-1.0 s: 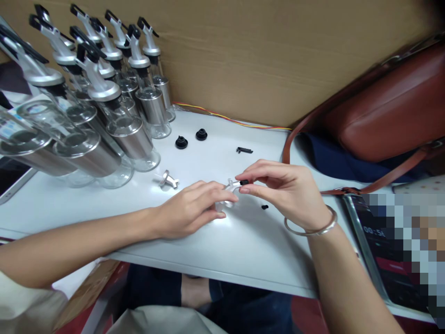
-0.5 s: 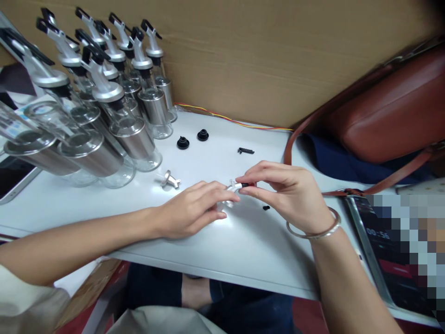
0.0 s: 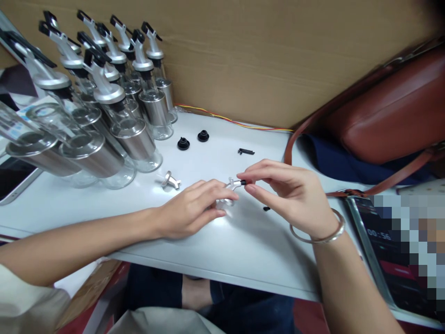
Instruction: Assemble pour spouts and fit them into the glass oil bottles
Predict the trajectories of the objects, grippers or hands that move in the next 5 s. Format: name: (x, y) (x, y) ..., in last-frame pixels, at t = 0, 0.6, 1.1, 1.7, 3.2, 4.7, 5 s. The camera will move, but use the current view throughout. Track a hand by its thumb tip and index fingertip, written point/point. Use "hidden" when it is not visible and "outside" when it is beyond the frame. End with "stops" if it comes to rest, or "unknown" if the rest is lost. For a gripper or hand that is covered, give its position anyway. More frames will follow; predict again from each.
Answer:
silver pour spout: (230, 192) (230, 191) (230, 192) (228, 194) (241, 176) stops
small black spout tip: (243, 183) (243, 183) (242, 185) (240, 181) (259, 169) (265, 170) hidden
black ribbed stopper: (183, 144) (183, 144) (183, 144) (183, 144) (187, 149) (208, 181) (206, 183)
left hand: (226, 212)/(239, 202) (225, 212)/(239, 203) (225, 213)/(240, 202) (226, 212)/(243, 190) (184, 157)/(192, 148) (204, 180)/(208, 181) (205, 181)/(204, 180)
right hand: (243, 187)/(236, 182) (244, 185)/(244, 186) (241, 185)/(243, 189) (237, 183)/(240, 183) (249, 173)/(248, 173) (254, 172)/(259, 172) (253, 171)/(259, 173)

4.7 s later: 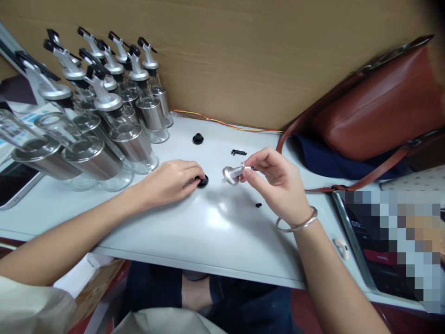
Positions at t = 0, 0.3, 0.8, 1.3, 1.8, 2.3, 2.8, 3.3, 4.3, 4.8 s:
silver pour spout: (233, 173) (233, 174) (242, 176) (237, 164) (222, 180) (220, 178) (225, 175) (226, 188) (226, 177) (225, 179)
small black spout tip: (252, 168) hidden hidden hidden (237, 183) (238, 179) (238, 175) (236, 193) hidden hidden
black ribbed stopper: (202, 181) (201, 183) (199, 183) (207, 176) (206, 175) (206, 175) (210, 174) (216, 186) (212, 180) (211, 181)
left hand: (199, 180)/(203, 181) (200, 181)/(200, 180) (198, 179)/(194, 181) (197, 172)/(197, 172) (202, 170)/(197, 175) (206, 171)/(207, 176) (211, 183)/(209, 172) (208, 192)/(219, 188) (209, 187)/(216, 180) (208, 191)/(213, 181)
right hand: (242, 170)/(248, 170) (241, 170)/(248, 171) (247, 167)/(235, 164) (236, 173)/(248, 171) (226, 183)/(227, 183) (229, 180)/(221, 187) (227, 178)/(224, 176) (221, 182)/(228, 195) (226, 172)/(228, 186) (223, 177)/(226, 188)

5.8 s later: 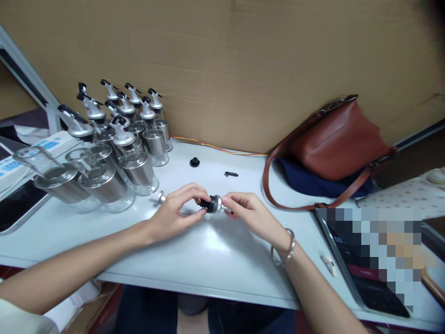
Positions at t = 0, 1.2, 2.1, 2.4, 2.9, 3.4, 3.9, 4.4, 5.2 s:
silver pour spout: (219, 204) (218, 201) (221, 209) (220, 203) (215, 200) (217, 203) (209, 205) (218, 207) (210, 202)
small black spout tip: hidden hidden hidden hidden (228, 203) (228, 213) hidden hidden hidden
black ribbed stopper: (209, 204) (209, 201) (214, 208) (209, 204) (207, 198) (207, 201) (199, 204) (211, 209) (203, 201)
left hand: (206, 209)/(210, 204) (209, 202)/(207, 198) (203, 214)/(212, 215) (209, 209)/(210, 202) (205, 198)/(206, 199) (204, 206)/(208, 202) (204, 195)/(201, 207) (207, 215)/(213, 213) (207, 197)/(205, 205)
right hand: (219, 198)/(226, 216) (219, 201)/(221, 202) (216, 199)/(221, 216) (219, 201)/(220, 203) (215, 203)/(216, 203) (216, 200)/(219, 215) (215, 208)/(210, 209) (218, 198)/(222, 217) (215, 207)/(215, 208)

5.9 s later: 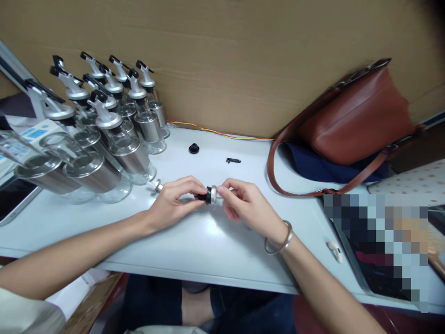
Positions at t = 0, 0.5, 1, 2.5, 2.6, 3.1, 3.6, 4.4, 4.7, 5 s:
small black spout tip: hidden hidden hidden hidden (229, 204) (230, 199) (230, 194) hidden hidden hidden
black ribbed stopper: (207, 196) (199, 189) (206, 186) (209, 191) (209, 192) (202, 191) (203, 188) (202, 191) (201, 189) (208, 192)
left hand: (206, 201)/(209, 198) (205, 180)/(206, 196) (208, 186)/(209, 184) (205, 198)/(211, 196) (203, 197)/(212, 199) (208, 188)/(206, 194) (208, 196)/(207, 187) (208, 184)/(201, 198) (207, 181)/(205, 194) (207, 199)/(213, 188)
right hand: (216, 187)/(221, 203) (216, 193)/(210, 193) (224, 190)/(210, 193) (216, 186)/(218, 200) (216, 188)/(218, 205) (213, 195)/(212, 197) (214, 193)/(213, 194) (213, 196)/(213, 199) (214, 193)/(211, 195) (215, 186)/(219, 206)

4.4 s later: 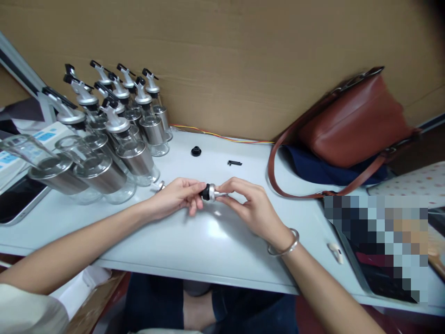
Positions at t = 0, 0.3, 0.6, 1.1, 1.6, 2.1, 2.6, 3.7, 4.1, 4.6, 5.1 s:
silver pour spout: (214, 192) (213, 192) (221, 194) (218, 195) (215, 201) (215, 204) (217, 204) (219, 189) (219, 180) (214, 186) (216, 183)
black ribbed stopper: (206, 192) (205, 190) (212, 193) (209, 198) (209, 204) (209, 208) (211, 208) (212, 193) (212, 185) (203, 187) (205, 182)
left hand: (211, 185)/(204, 199) (210, 182)/(208, 195) (211, 200)/(216, 189) (210, 203)/(210, 197) (210, 208)/(212, 204) (208, 210)/(213, 208) (213, 212)/(214, 207) (213, 202)/(211, 193) (209, 194)/(208, 187) (206, 179)/(204, 199) (207, 190)/(201, 181)
right hand: (216, 196)/(216, 199) (217, 194)/(214, 196) (218, 187)/(222, 206) (215, 192)/(209, 203) (212, 203)/(203, 207) (213, 210)/(203, 209) (216, 209)/(206, 212) (214, 197)/(207, 185) (218, 191)/(213, 175) (220, 195)/(213, 190) (224, 186)/(224, 181)

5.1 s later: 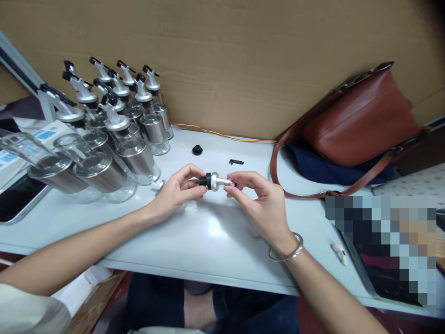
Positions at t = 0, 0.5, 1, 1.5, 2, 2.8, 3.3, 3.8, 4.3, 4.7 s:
silver pour spout: (218, 182) (220, 184) (212, 189) (219, 185) (218, 189) (218, 191) (217, 191) (215, 193) (219, 200) (225, 205)
small black spout tip: (234, 184) hidden hidden hidden hidden hidden (231, 193) (232, 196) (234, 204) (235, 210)
black ribbed stopper: (206, 181) (210, 184) (202, 186) (209, 186) (206, 187) (210, 191) (208, 189) (208, 192) (211, 200) (216, 202)
left hand: (208, 189)/(202, 180) (213, 193)/(205, 184) (207, 171)/(199, 200) (206, 191)/(207, 186) (208, 190)/(207, 183) (208, 197)/(208, 198) (210, 191)/(202, 189) (212, 191)/(202, 191) (211, 204)/(209, 208) (209, 206)/(217, 214)
right hand: (226, 185)/(226, 180) (226, 180)/(227, 190) (223, 194)/(220, 202) (224, 185)/(225, 193) (218, 194)/(216, 195) (220, 190)/(221, 198) (218, 195)/(222, 199) (218, 197)/(217, 201) (218, 196)/(224, 205) (220, 200)/(224, 214)

